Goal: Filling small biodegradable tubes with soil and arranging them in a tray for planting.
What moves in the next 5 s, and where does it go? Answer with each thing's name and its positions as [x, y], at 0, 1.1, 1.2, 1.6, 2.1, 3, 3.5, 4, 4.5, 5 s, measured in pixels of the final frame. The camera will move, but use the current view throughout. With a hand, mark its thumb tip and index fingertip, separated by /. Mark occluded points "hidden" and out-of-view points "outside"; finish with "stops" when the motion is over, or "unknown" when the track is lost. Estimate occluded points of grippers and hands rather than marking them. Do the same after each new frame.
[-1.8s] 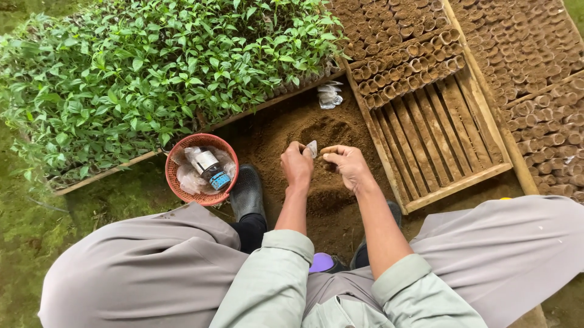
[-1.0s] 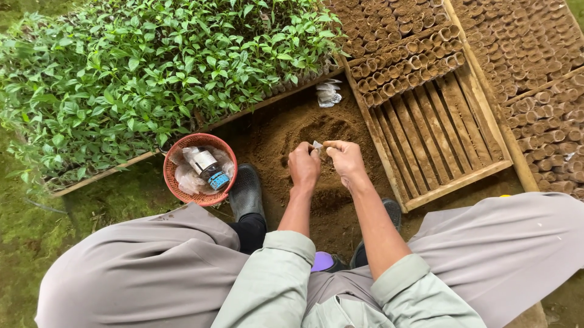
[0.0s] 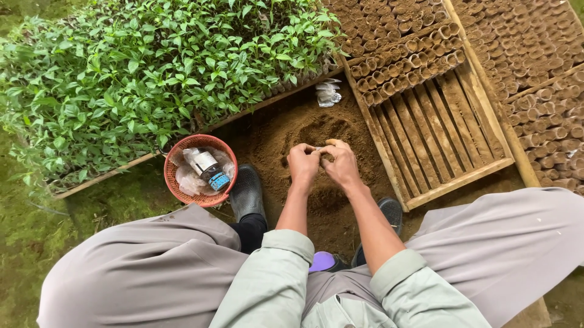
left hand: [318, 155]/[318, 152] [308, 142]/[310, 139] [306, 143]/[308, 140] [303, 143]/[312, 140] [302, 142]/[311, 138] [306, 141]/[312, 136] [305, 140]/[311, 132] [310, 141]/[311, 130] [311, 141]/[315, 134] [308, 141]/[313, 134]
right hand: [320, 160]/[319, 154] [319, 162]/[319, 158] [318, 160]/[319, 157] [321, 179]/[335, 168] [331, 171]/[330, 165] [327, 144]/[327, 137] [323, 154]/[320, 141] [317, 151]/[323, 143] [314, 152]/[314, 142] [329, 143]/[328, 125]

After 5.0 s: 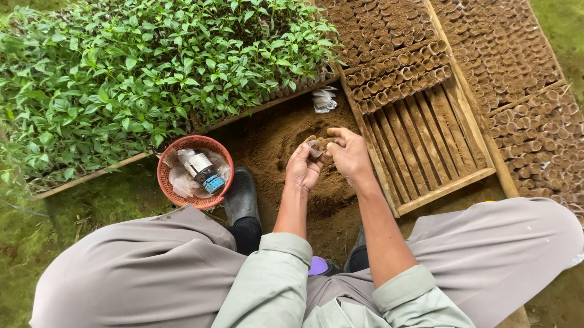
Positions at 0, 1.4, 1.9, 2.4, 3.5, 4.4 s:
right hand: [330, 146]/[328, 129] [313, 159]/[312, 155] [326, 147]/[325, 142] [314, 188]/[316, 181] [323, 145]/[321, 138] [322, 144]/[318, 138]

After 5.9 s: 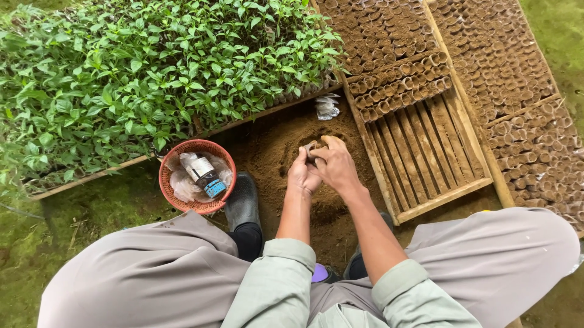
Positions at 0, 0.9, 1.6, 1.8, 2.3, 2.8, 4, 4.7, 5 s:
small translucent planting tube: [310, 151] [311, 150] [314, 151] [314, 152] [314, 151] [314, 152] [314, 149] [321, 149] [328, 149]
left hand: [299, 148]/[310, 146] [299, 142]/[309, 144] [302, 144]/[311, 145] [302, 144]/[312, 144] [302, 144]/[310, 142] [302, 145]/[309, 145] [303, 144]/[313, 141] [311, 144]/[317, 142] [317, 144]/[323, 142]
right hand: [318, 161]/[311, 153] [316, 190]/[316, 187] [326, 146]/[325, 140] [326, 147]/[324, 139] [325, 150]/[322, 143] [319, 151]/[317, 142] [326, 145]/[320, 137] [335, 151]/[333, 149] [332, 151]/[336, 148]

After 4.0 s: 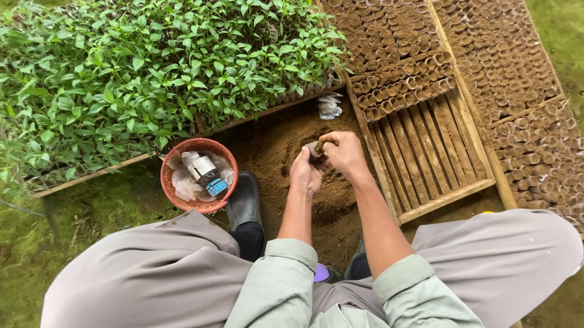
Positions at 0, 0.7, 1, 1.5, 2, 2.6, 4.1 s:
small translucent planting tube: [315, 151] [322, 151] [328, 151] [334, 152] [337, 155] [340, 155] [318, 150]
left hand: [304, 145]/[314, 143] [312, 146]/[318, 143] [317, 146]/[323, 144] [326, 147]/[330, 141] [329, 148]/[332, 143] [330, 145]/[336, 146] [306, 143]/[312, 143]
right hand: [326, 147]/[321, 139] [335, 153]/[333, 151] [333, 153]/[336, 150] [338, 153]/[344, 148] [342, 155]/[345, 149] [351, 147]/[352, 145] [345, 152]/[347, 146]

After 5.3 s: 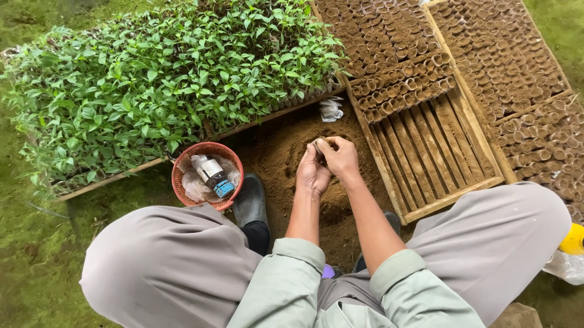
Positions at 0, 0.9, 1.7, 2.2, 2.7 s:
left hand: [308, 142]/[316, 141] [303, 144]/[315, 144] [296, 144]/[300, 138] [299, 143]/[302, 139] [300, 145]/[307, 143]
right hand: [315, 142]/[322, 140] [322, 139]/[323, 142] [323, 173]/[324, 168] [314, 146]/[313, 140] [311, 150]/[321, 144]

